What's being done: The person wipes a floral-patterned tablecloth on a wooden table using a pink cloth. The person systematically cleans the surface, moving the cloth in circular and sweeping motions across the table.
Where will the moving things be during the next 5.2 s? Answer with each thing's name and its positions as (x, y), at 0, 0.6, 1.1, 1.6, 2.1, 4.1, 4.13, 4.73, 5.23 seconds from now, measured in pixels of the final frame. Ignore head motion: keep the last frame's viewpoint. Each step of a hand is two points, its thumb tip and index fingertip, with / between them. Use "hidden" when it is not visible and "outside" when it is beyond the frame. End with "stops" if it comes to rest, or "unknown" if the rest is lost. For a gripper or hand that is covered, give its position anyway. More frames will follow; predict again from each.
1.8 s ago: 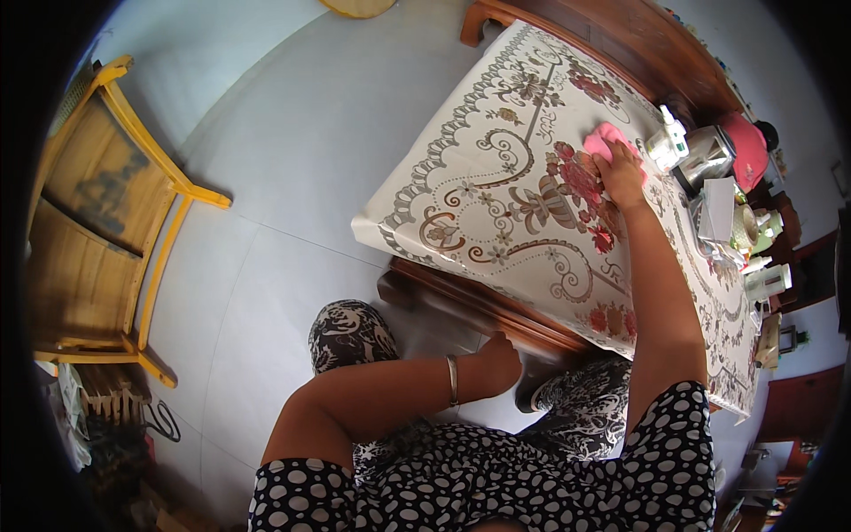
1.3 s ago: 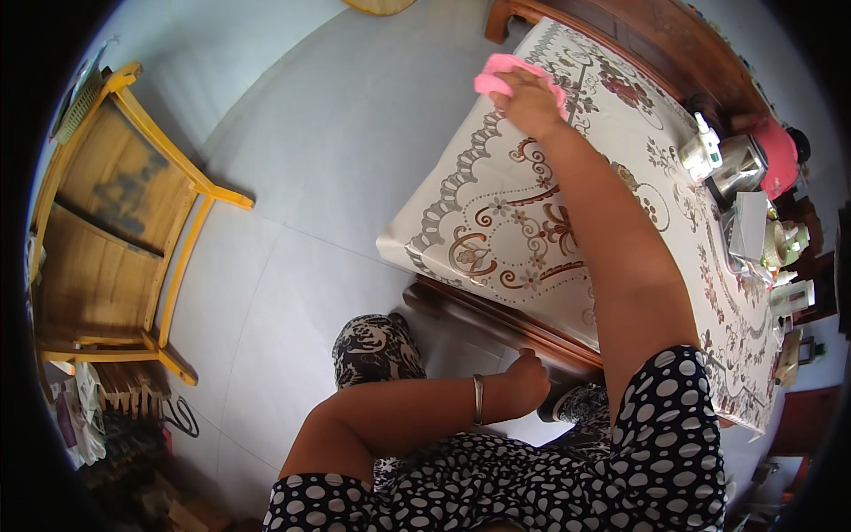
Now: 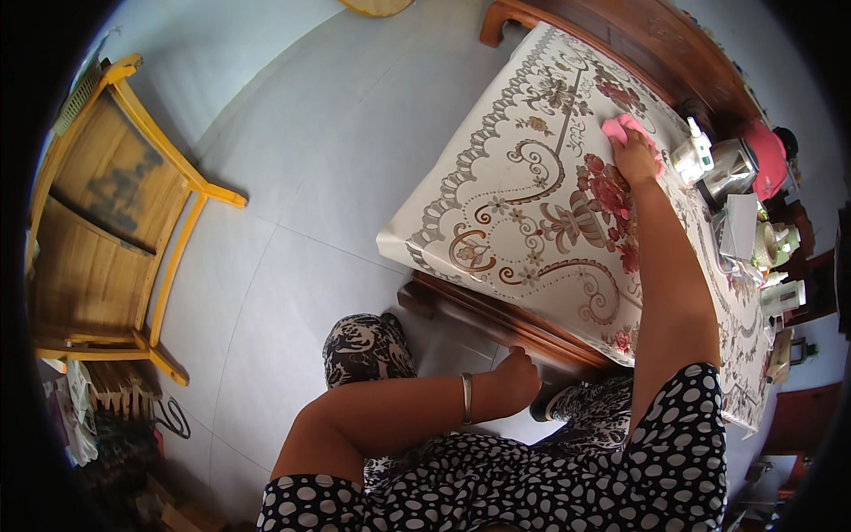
pink cloth: (632, 140) (490, 152) (573, 241) (714, 340) (701, 312) (577, 231) (575, 251) (564, 154) (571, 154)
left hand: (519, 389)/(516, 385) (522, 371)/(519, 366) (515, 350)/(510, 340) (508, 359)/(510, 347) (496, 375)/(499, 363) (506, 370)/(503, 364) (506, 370)/(504, 365) (506, 382)/(504, 379) (509, 369)/(507, 364)
right hand: (608, 135)/(622, 123) (476, 190)/(469, 149) (560, 288)/(562, 243) (705, 353)/(719, 337) (683, 328)/(699, 306) (563, 272)/(566, 237) (562, 285)/(565, 250) (553, 182)/(561, 156) (550, 179)/(560, 152)

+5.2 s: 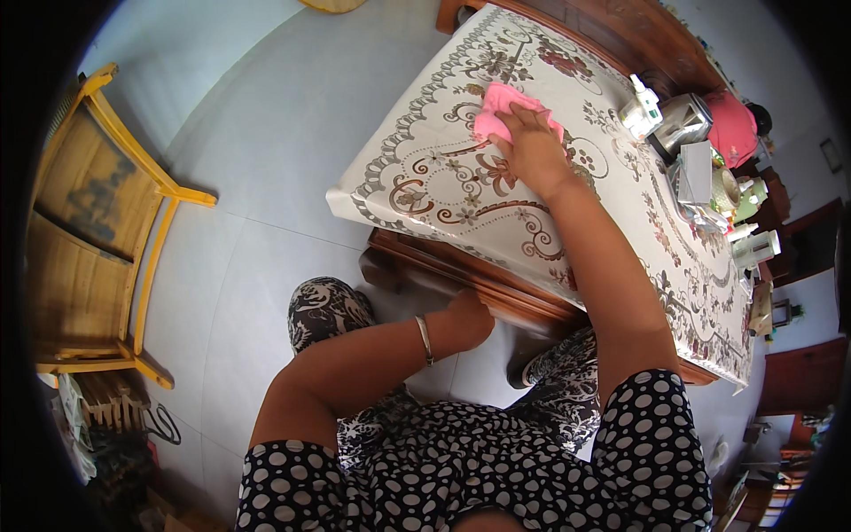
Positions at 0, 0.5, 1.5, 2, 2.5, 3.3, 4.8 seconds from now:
pink cloth: (512, 114) (530, 215) (497, 93) (454, 89) (429, 179) (699, 306) (543, 120)
left hand: (475, 330)/(473, 325) (472, 331)/(472, 324) (484, 349)/(482, 349) (484, 346)/(481, 346) (477, 327)/(476, 318) (471, 331)/(471, 323) (479, 321)/(478, 318)
right hand: (493, 138)/(502, 114) (521, 255)/(520, 219) (485, 97)/(491, 87) (440, 114)/(436, 87) (431, 231)/(409, 190) (689, 315)/(704, 302) (521, 139)/(525, 115)

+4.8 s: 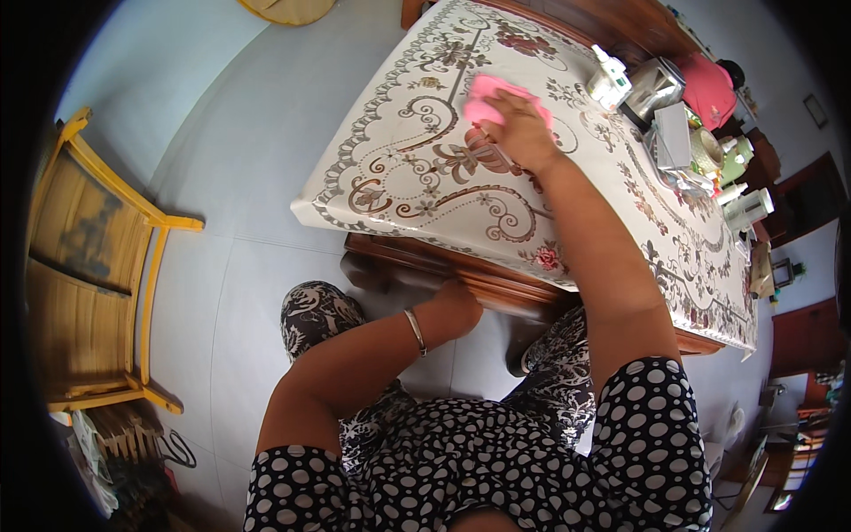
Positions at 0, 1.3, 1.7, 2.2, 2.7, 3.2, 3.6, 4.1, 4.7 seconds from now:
pink cloth: (503, 102) (622, 136) (623, 129) (554, 94) (391, 78) (574, 115) (670, 227) (647, 211) (401, 131)
left hand: (466, 313)/(465, 309) (458, 340)/(460, 329) (461, 340)/(463, 336) (474, 349)/(472, 350) (470, 336)/(469, 334) (462, 329)/(462, 321) (457, 332)/(458, 320) (460, 332)/(458, 328) (467, 331)/(466, 327)
right hand: (482, 125)/(485, 101) (604, 136)/(619, 125) (606, 129)/(619, 125) (530, 96)/(545, 84) (371, 99)/(375, 76) (558, 126)/(567, 109) (659, 238)/(670, 221) (633, 226)/(643, 205) (382, 172)/(377, 132)

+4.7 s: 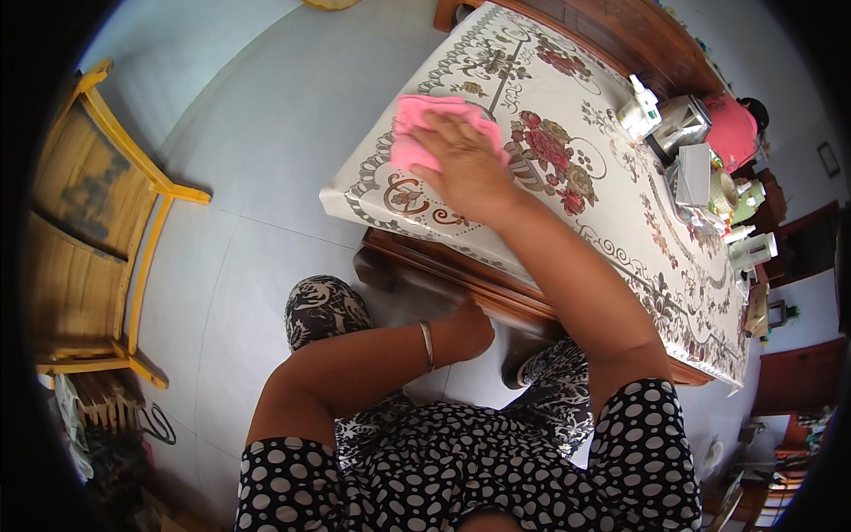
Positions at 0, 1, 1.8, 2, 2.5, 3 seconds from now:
pink cloth: (441, 133) (674, 294) (530, 168) (509, 133) (511, 179) (512, 132)
right hand: (417, 171)/(416, 130) (662, 310)/(677, 289) (524, 203)/(520, 168) (502, 161)/(500, 131) (523, 204)/(510, 179) (516, 140)/(505, 122)

